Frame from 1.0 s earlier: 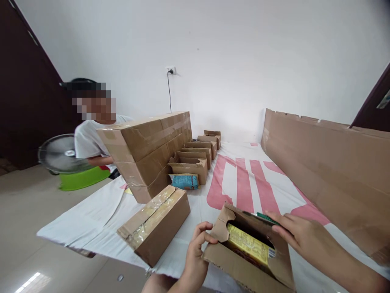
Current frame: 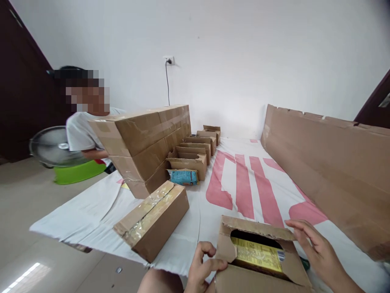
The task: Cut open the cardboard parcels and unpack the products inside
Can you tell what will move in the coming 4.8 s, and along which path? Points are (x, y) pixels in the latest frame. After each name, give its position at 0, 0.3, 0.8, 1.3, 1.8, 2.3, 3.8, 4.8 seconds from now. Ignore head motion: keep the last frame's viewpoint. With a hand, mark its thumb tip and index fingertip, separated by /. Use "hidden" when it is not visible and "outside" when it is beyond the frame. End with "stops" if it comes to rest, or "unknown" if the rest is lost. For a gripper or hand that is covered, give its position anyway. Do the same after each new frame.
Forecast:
small taped cardboard parcel: (259, 259) (256, 256) (261, 253) (262, 254) (257, 254) (261, 254) (259, 241) (258, 237)
left hand: (222, 274)/(225, 267) (225, 270)/(230, 261) (224, 248)/(223, 233) (223, 249)/(224, 233) (228, 261)/(223, 234) (230, 258)/(224, 231) (231, 252)/(241, 242) (234, 252)/(244, 244)
right hand: (293, 231)/(285, 226) (280, 249)/(277, 248) (290, 232)/(283, 231) (296, 233)/(284, 234) (280, 261)/(274, 245) (283, 254)/(278, 249) unknown

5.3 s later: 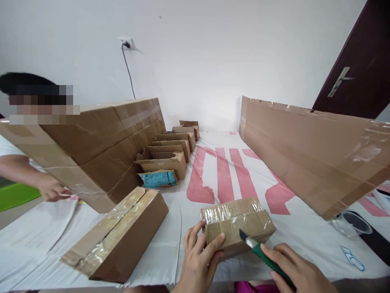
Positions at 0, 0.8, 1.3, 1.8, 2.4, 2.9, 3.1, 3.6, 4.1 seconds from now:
green utility knife: (262, 254) (274, 247) (267, 227) (268, 226) (268, 231) (270, 231) (268, 231) (272, 235) (272, 237)
right hand: (275, 267)/(260, 247) (284, 262)/(267, 240) (282, 233)/(266, 227) (291, 227)/(268, 227) (276, 237)/(261, 224) (283, 236)/(269, 231) (280, 237)/(266, 232) (286, 240)/(270, 235) (282, 244)/(266, 234)

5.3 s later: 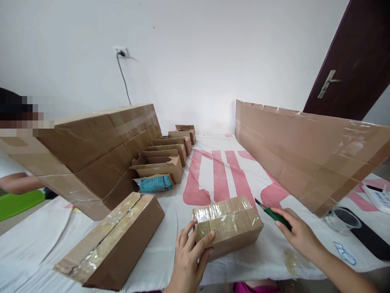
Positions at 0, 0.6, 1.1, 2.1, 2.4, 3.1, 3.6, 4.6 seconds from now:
green utility knife: (273, 215) (279, 228) (286, 241) stops
left hand: (206, 245)/(212, 234) (207, 244)/(213, 234) (200, 235)/(207, 226) (200, 236)/(207, 228) (200, 236)/(207, 228) (201, 238)/(208, 230) (200, 239)/(208, 229) (194, 243)/(192, 223)
right hand: (275, 223)/(268, 212) (247, 224)/(238, 223) (224, 228)/(229, 233) (229, 235)/(227, 236) (226, 231)/(222, 237) (222, 212)/(221, 216) (228, 196)/(229, 199) (302, 279)/(288, 269)

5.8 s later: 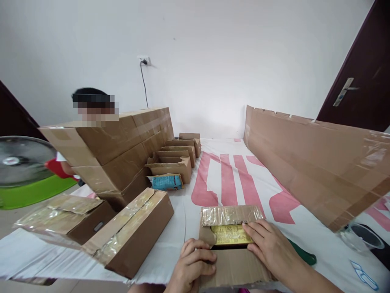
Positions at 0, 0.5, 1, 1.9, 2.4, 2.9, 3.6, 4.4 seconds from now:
small taped cardboard parcel: (233, 243) (236, 243) (237, 241) (225, 196) (223, 181) (224, 181) (224, 181) (207, 180)
yellow snack box: (232, 234) (232, 236) (239, 229) (299, 194) (254, 241) (240, 229) (224, 216) (211, 218)
left hand: (210, 272)/(215, 273) (207, 260)/(200, 235) (217, 258)/(205, 218) (205, 202)/(205, 197) (208, 187)/(202, 175) unknown
right hand: (249, 241)/(241, 227) (245, 242)/(238, 223) (260, 236)/(253, 221) (303, 209)/(294, 199) (257, 244)/(253, 222) unknown

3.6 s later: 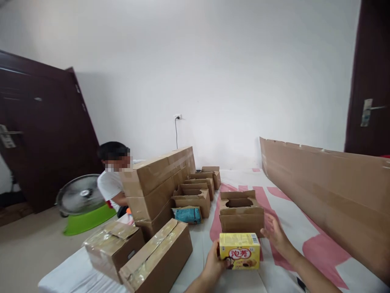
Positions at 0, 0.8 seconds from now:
small taped cardboard parcel: (241, 213) (225, 213)
left hand: (234, 262)/(229, 241) (229, 272)/(225, 248)
right hand: (261, 229)/(264, 214) (237, 224)/(242, 201)

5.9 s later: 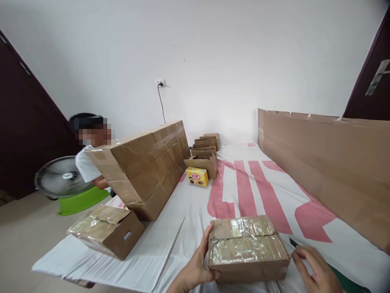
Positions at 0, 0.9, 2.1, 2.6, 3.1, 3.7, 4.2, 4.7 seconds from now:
green utility knife: (317, 262) (269, 216) hidden (336, 251) (346, 250) (372, 246) (351, 245) hidden
long taped cardboard parcel: (247, 248) (249, 251) (260, 258) (257, 263) (258, 262) (258, 263) (258, 262) (262, 262)
left hand: (218, 277)/(211, 224) (219, 278)/(210, 222) (229, 288)/(221, 223) (225, 289)/(220, 226) (226, 287)/(221, 227) (226, 288)/(220, 228) (225, 288)/(219, 228) (230, 283)/(222, 243)

